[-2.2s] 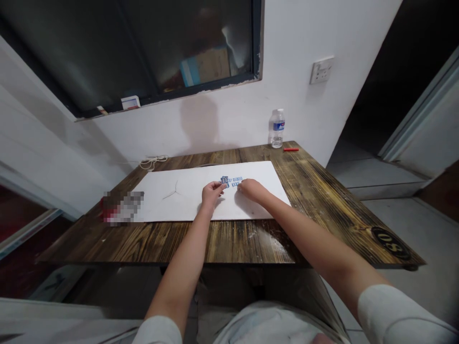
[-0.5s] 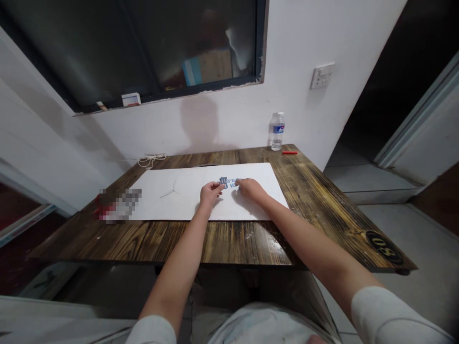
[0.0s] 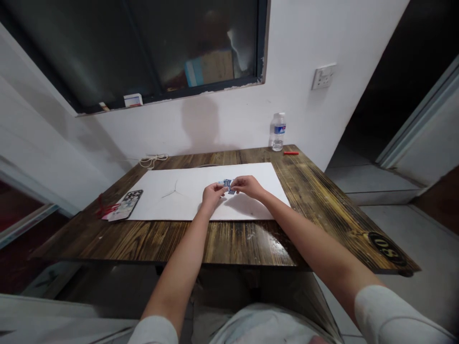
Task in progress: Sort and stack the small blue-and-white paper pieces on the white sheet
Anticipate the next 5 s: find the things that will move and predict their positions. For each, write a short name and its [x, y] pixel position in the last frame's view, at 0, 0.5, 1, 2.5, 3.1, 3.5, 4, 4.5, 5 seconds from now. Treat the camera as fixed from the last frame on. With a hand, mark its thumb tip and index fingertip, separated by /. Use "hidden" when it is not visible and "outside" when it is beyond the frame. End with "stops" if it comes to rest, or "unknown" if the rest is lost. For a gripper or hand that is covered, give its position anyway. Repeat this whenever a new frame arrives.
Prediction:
right hand: [229, 188]/[231, 188] [230, 186]/[230, 182] [236, 180]/[234, 178] [238, 192]/[234, 190] stops

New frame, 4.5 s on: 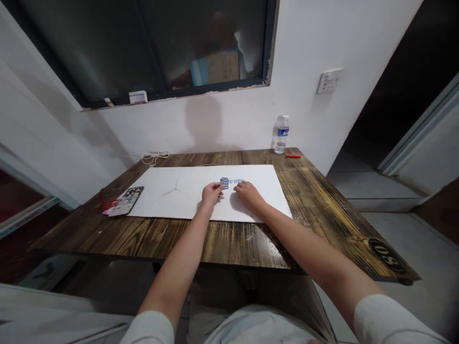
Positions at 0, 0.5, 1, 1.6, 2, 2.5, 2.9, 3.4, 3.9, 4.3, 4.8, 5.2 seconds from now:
stack of blue-and-white paper pieces: [224, 183] [224, 183] [224, 183] [224, 182] [225, 183] [225, 183] [227, 182] [226, 180] [215, 178] stops
left hand: [227, 185]/[222, 186] [227, 185]/[222, 186] [227, 185]/[223, 186] [227, 185]/[222, 186] [227, 185]/[223, 186] [226, 185]/[222, 186] [229, 185]/[225, 187] [228, 183]/[224, 186] [216, 179]/[213, 182] stops
right hand: [237, 193]/[236, 192] [236, 193]/[236, 193] [236, 193]/[237, 194] [236, 192]/[237, 194] [235, 190]/[236, 191] [235, 184]/[236, 186] [233, 186]/[229, 184] [236, 186]/[226, 184] [236, 195]/[234, 189] [238, 197]/[234, 194] [238, 196]/[232, 194] [235, 196]/[228, 193]

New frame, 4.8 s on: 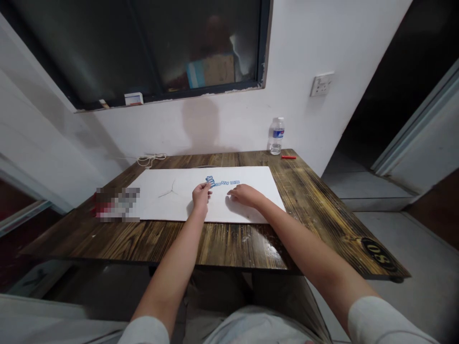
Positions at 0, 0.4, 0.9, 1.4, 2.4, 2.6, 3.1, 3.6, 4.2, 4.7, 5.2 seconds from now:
stack of blue-and-white paper pieces: [210, 181] [212, 181] [215, 182] [223, 184] [215, 182] [211, 181] [209, 181] [210, 181] [210, 182] stops
small blue-and-white paper piece: [235, 183] [235, 183] [235, 183] [235, 183] [235, 183] [235, 183] [233, 187] [234, 192] [233, 193] [231, 189] [232, 190]
left hand: [212, 182]/[210, 185] [213, 182]/[211, 185] [216, 184]/[214, 186] [224, 186]/[220, 188] [216, 183]/[214, 185] [211, 182]/[209, 184] [210, 182]/[207, 184] [210, 181]/[208, 184] [211, 181]/[208, 185] [212, 182]/[209, 185] [215, 183]/[212, 186]
right hand: [234, 198]/[229, 196] [231, 197]/[225, 194] [229, 192]/[229, 193] [229, 189]/[224, 186] [240, 185]/[236, 173] [237, 188]/[235, 176] [234, 192]/[233, 190] [236, 194]/[234, 192] [236, 194]/[234, 196] [236, 193]/[229, 190] [233, 191]/[230, 192]

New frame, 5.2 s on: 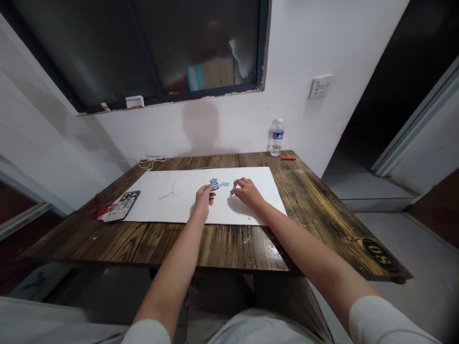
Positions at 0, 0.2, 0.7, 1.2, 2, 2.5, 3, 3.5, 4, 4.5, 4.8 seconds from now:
stack of blue-and-white paper pieces: [214, 183] [220, 185] [224, 186] [222, 186] [209, 181] [206, 180] [207, 181] [207, 181] [208, 182] stops
left hand: [215, 184]/[212, 188] [221, 187]/[217, 189] [224, 187]/[221, 190] [222, 186]/[220, 188] [209, 182]/[207, 184] [207, 181]/[205, 184] [208, 181]/[206, 184] [208, 182]/[206, 185] [209, 183]/[207, 185] stops
right hand: [234, 192]/[231, 194] [232, 191]/[227, 192] [230, 192]/[222, 189] [234, 190]/[223, 182] [228, 193]/[227, 183] [226, 187]/[225, 187] [226, 189]/[226, 189] [227, 191]/[227, 192] [227, 190]/[225, 189] stops

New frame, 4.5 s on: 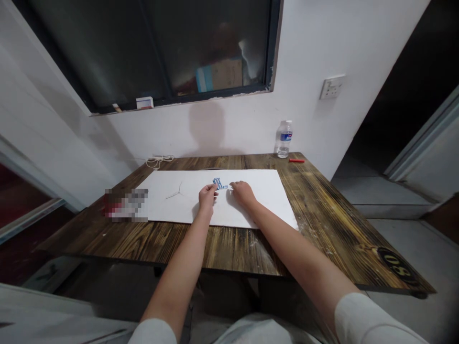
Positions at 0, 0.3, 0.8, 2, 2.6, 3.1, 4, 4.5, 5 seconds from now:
stack of blue-and-white paper pieces: [217, 183] [218, 183] [219, 184] [218, 184] [211, 181] [211, 181] [219, 183] [222, 182] [227, 184]
left hand: [218, 184]/[216, 186] [219, 185]/[217, 187] [221, 185]/[218, 187] [218, 183]/[216, 186] [210, 181]/[209, 184] [211, 182]/[210, 184] [221, 184]/[218, 187] [224, 184]/[221, 187] [230, 187]/[225, 186]
right hand: [235, 190]/[231, 186] [235, 188]/[232, 189] [236, 184]/[232, 185] [229, 188]/[219, 182] [224, 199]/[221, 189] [228, 196]/[227, 197] [222, 187]/[218, 187] [225, 183]/[225, 182] [228, 185]/[227, 186]

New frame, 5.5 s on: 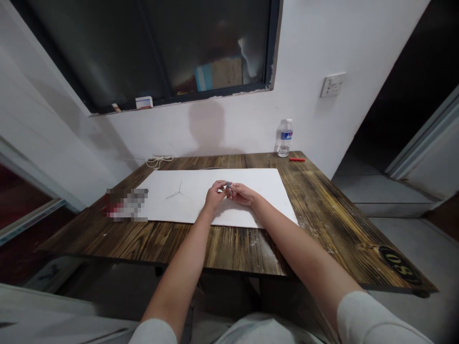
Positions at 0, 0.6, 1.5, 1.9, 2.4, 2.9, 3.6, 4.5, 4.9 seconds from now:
left hand: [232, 189]/[231, 184] [228, 189]/[231, 183] [226, 191]/[231, 184] [225, 185]/[226, 182] [223, 182]/[225, 184] [223, 182]/[223, 185] [225, 184]/[225, 183] [221, 183]/[220, 184] [223, 185]/[221, 185]

